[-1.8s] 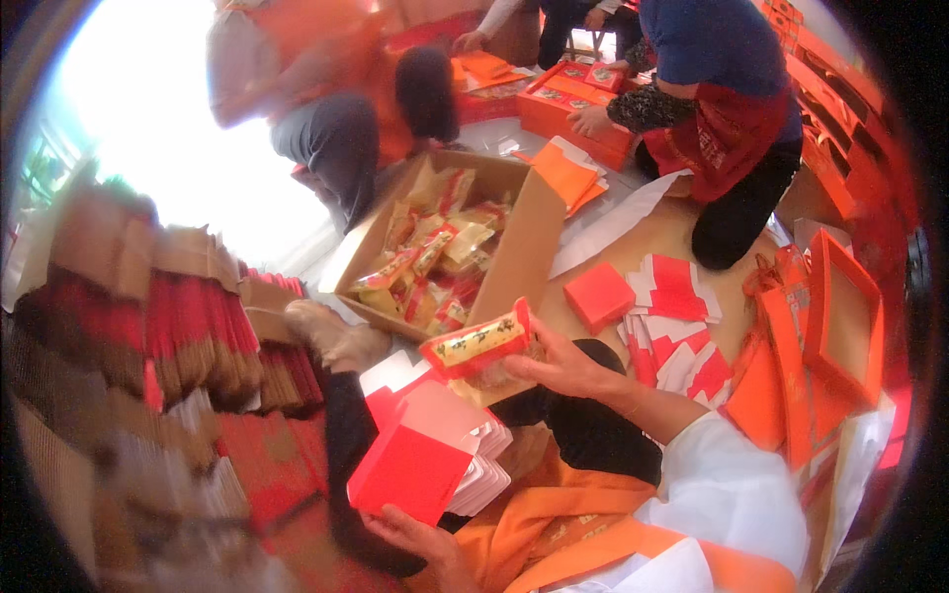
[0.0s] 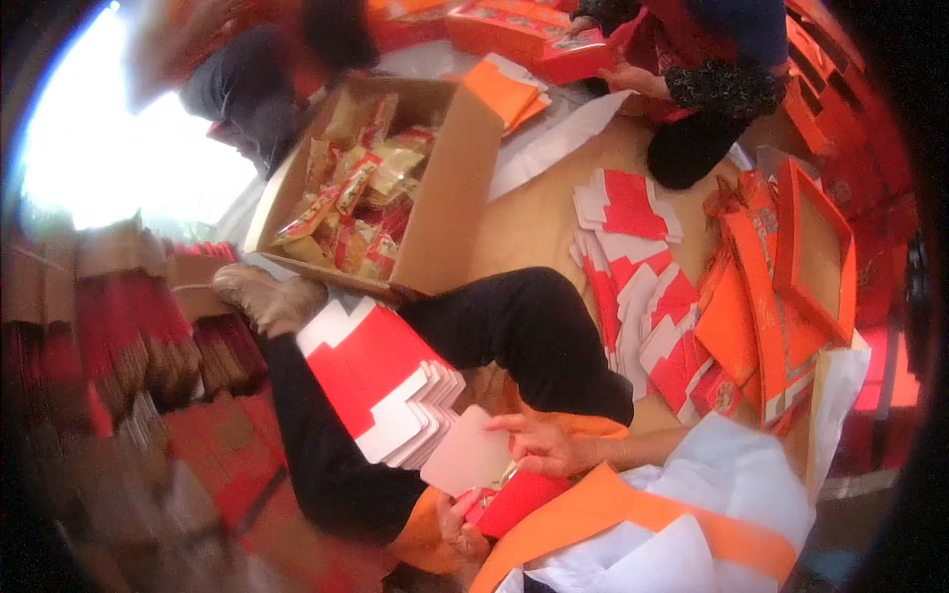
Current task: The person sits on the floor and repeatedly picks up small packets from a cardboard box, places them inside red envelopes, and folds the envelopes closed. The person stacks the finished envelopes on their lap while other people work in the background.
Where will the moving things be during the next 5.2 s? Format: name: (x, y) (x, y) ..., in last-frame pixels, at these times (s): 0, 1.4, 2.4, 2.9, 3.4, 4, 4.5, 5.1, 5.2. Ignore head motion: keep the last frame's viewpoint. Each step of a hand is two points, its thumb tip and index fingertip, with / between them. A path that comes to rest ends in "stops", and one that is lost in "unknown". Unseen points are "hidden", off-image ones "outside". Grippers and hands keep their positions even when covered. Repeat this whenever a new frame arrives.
small red carton: (515, 500) (511, 501) (489, 256) stops
small red carton: (371, 368) (371, 368) (371, 368) (364, 357) (398, 389) (426, 433) (509, 493) stops
left hand: (460, 496)/(474, 490) (478, 505)/(478, 504) (374, 396)/(328, 398) (354, 397)/(333, 395) (384, 445)/(407, 437) (412, 467)/(405, 458) (470, 504)/(447, 479) (469, 490)/(449, 486) (466, 486)/(447, 479)
right hand: (513, 465)/(518, 462) (519, 471)/(503, 474) (555, 187)/(555, 167) (412, 407)/(392, 394) (447, 375)/(419, 381) (517, 502)/(498, 494) (507, 459)/(503, 459) (496, 463)/(484, 451) (491, 455)/(478, 443)

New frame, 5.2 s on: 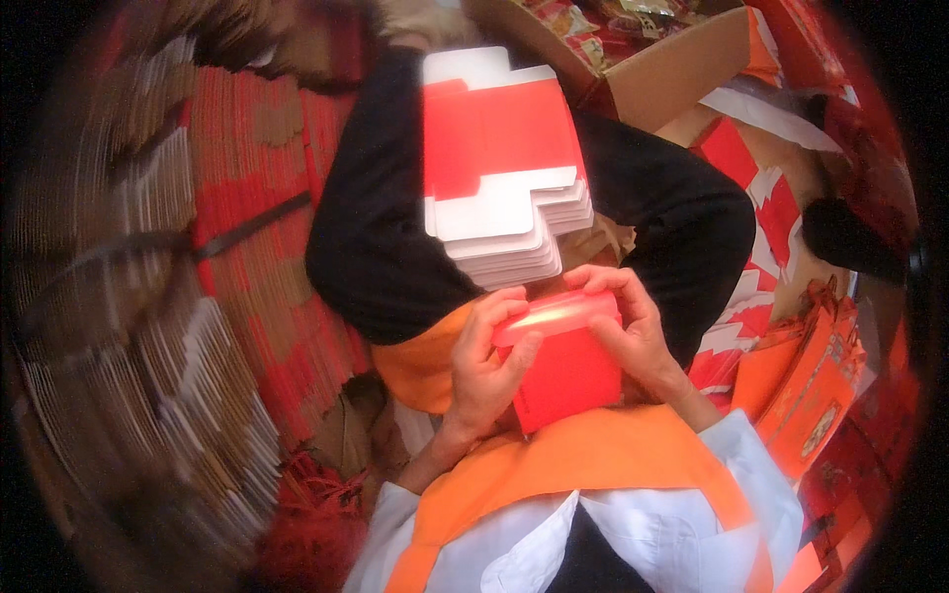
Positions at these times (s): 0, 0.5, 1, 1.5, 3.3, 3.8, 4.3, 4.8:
small red carton: (565, 371) (566, 367) (573, 379) (449, 249) (560, 379) (551, 369) stops
left hand: (537, 335)/(522, 314) (534, 331)/(535, 313) (564, 352)/(548, 340) (403, 258)/(378, 230) (493, 336)/(513, 303) (525, 375)/(504, 351) (525, 354)/(524, 334) (523, 359)/(526, 337)
right hand: (590, 321)/(587, 298) (603, 307)/(587, 303) (600, 336)/(591, 329) outside (585, 355)/(574, 334) (588, 359)/(601, 334) (586, 341)/(576, 328) (590, 335)/(573, 328)

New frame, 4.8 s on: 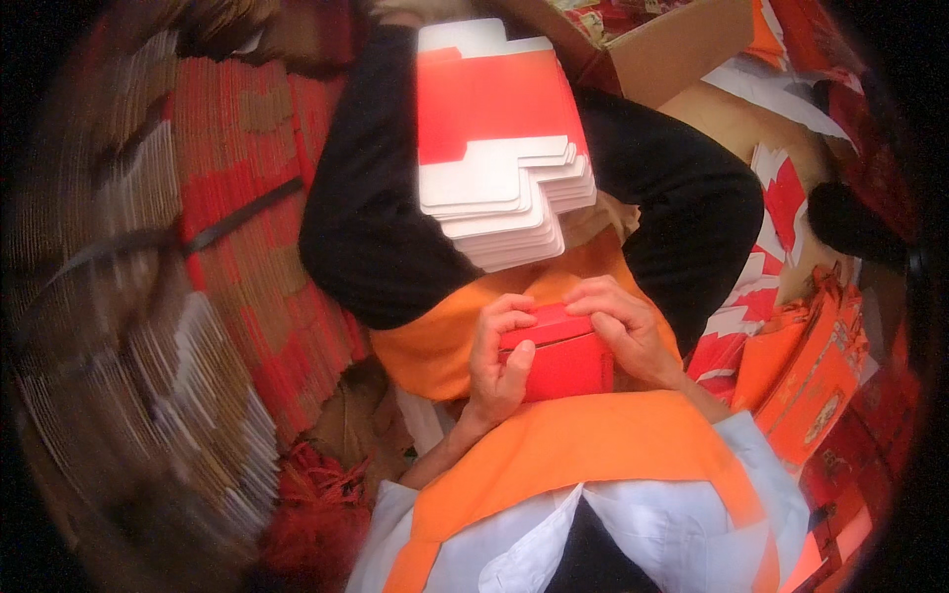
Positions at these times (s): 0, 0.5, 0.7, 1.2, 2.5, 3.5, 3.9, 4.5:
small red carton: (556, 353) (566, 353) (564, 353) (577, 356) (705, 128) stops
small red carton: (497, 104) (497, 104) (497, 104) (497, 104) (494, 100) (537, 225) (531, 282) (541, 314)
left hand: (525, 343)/(528, 320) (522, 338)/(528, 325) (521, 337)/(527, 326) (542, 331)/(541, 337) (465, 122)/(460, 115) (498, 254)/(508, 236) (465, 257)/(472, 242) (491, 250)/(495, 233)
right hand: (594, 318)/(576, 311) (615, 320)/(578, 304) (610, 321)/(575, 305) (605, 352)/(585, 327) (522, 183)/(512, 160) (545, 275)/(531, 245) (604, 280)/(614, 215) (549, 281)/(551, 252)

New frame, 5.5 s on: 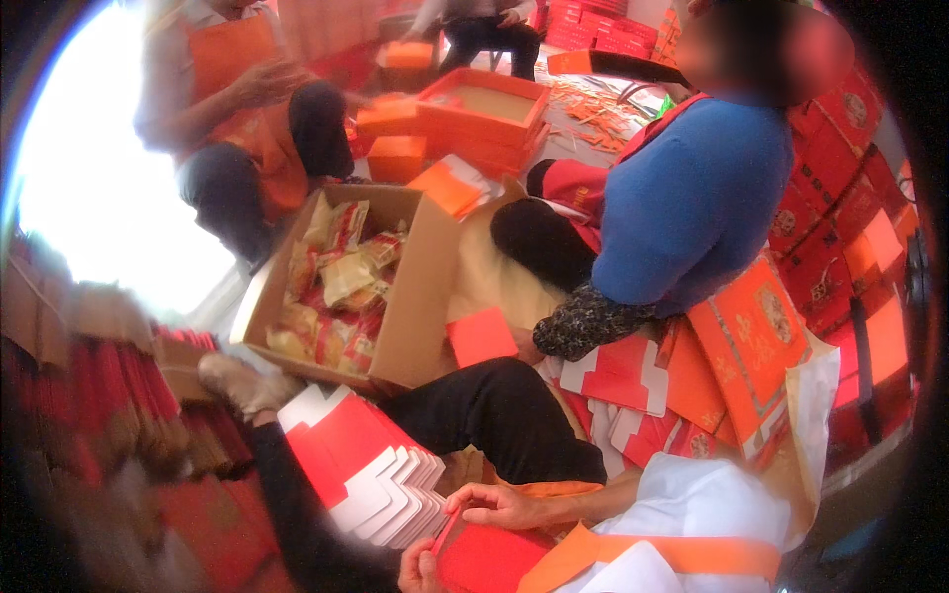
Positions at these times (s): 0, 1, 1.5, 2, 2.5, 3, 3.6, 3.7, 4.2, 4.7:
small red carton: (486, 557) (498, 559) (488, 563) (341, 529) (332, 500) (341, 510) (347, 517) (373, 513) (486, 568) (490, 550)
gold and red snack packet: hidden hidden hidden (305, 329) (320, 311) (327, 444) (392, 470) hidden hidden hidden
left hand: (427, 552)/(424, 539) (442, 557)/(439, 549) (475, 547)/(448, 539) (324, 558)/(320, 547) (323, 535)/(316, 525) (337, 546)/(329, 527) (341, 551)/(338, 531) (383, 540)/(362, 530) (428, 533)/(419, 520) (444, 548)/(436, 533)
right hand: (463, 517)/(449, 509) (470, 517)/(460, 521) (466, 525)/(464, 526) (296, 321)/(312, 311) (328, 301)/(326, 290) (392, 460)/(365, 441) (406, 460)/(389, 442) (411, 490)/(391, 465) (478, 545)/(460, 541) (491, 527)/(484, 521)

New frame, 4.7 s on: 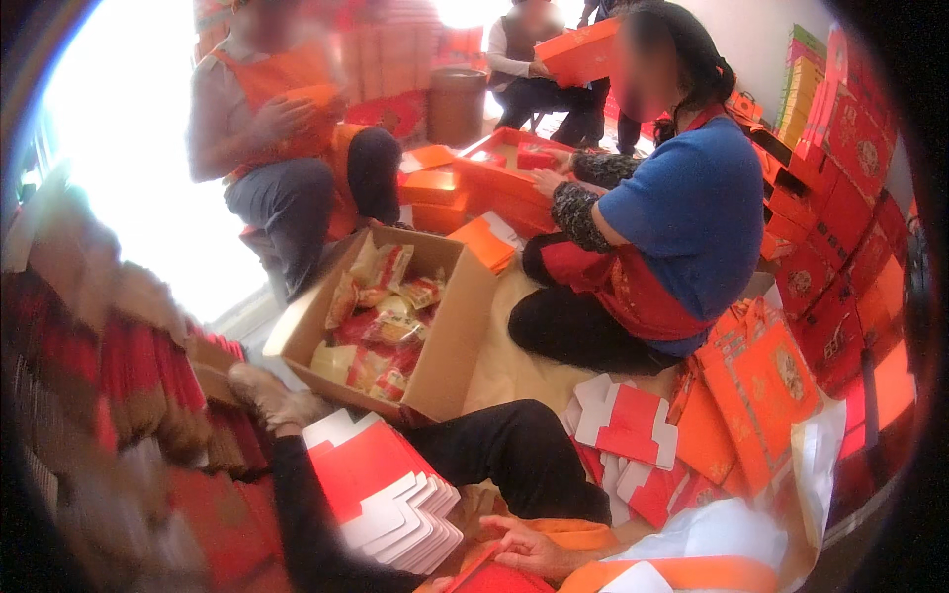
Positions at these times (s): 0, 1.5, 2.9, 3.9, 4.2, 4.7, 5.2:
small red carton: (497, 577) outside (499, 380) stops
small red carton: (365, 467) (365, 467) (365, 467) (439, 525) (422, 546) outside (485, 588)
left hand: (452, 571)/(446, 557) outside/(464, 591) (354, 486)/(316, 482) (429, 540)/(420, 529) (414, 570)/(388, 562) outside/(463, 588) (459, 590)/(445, 586)
right hand: (500, 557)/(493, 551) (499, 564)/(484, 573) (498, 384)/(483, 368) (460, 563)/(451, 554) (531, 573)/(495, 573) (498, 561)/(497, 561) (483, 559)/(470, 549)

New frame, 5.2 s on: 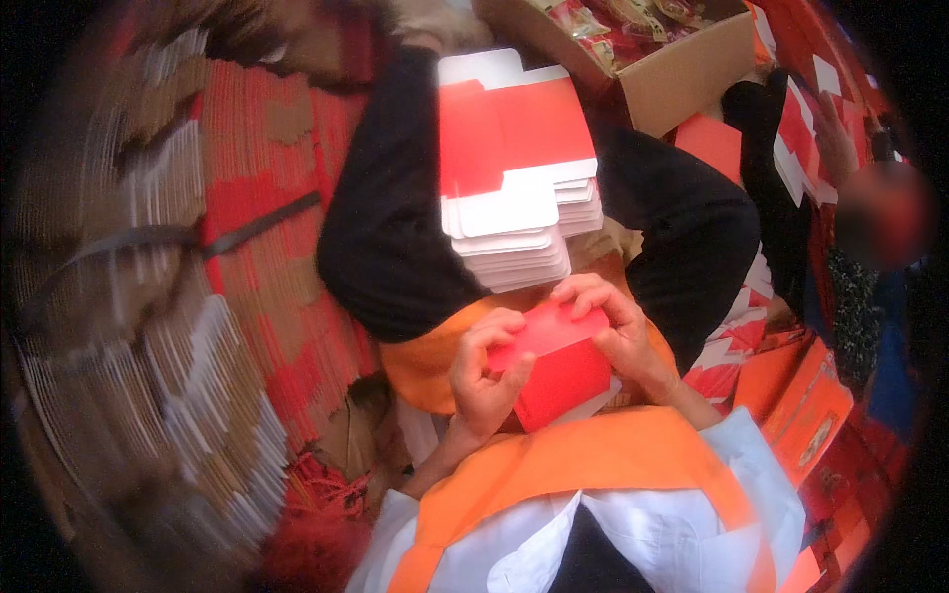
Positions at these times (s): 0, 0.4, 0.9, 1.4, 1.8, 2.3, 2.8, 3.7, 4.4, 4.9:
small red carton: (556, 368) (557, 366) (563, 359) (446, 235) (452, 210) (501, 192) (474, 211) (546, 387) (555, 382) (554, 381)
red snack packet: hidden hidden hidden (624, 14) (632, 10) (582, 81) (498, 165) (542, 353) hidden hidden
left hand: (531, 352)/(519, 337) (530, 335)/(525, 315) (539, 352)/(525, 334) (377, 250)/(355, 226) (377, 227)/(375, 211) (438, 219)/(432, 200) (400, 241)/(416, 207) (505, 367)/(512, 348) (538, 365)/(531, 345) (528, 360)/(530, 346)
right hand: (585, 333)/(578, 307) (581, 316)/(578, 308) (588, 310)/(580, 313) outside outside (590, 101)/(593, 64) (628, 193)/(624, 164) (577, 364)/(582, 354) (593, 349)/(601, 315) (591, 342)/(580, 334)

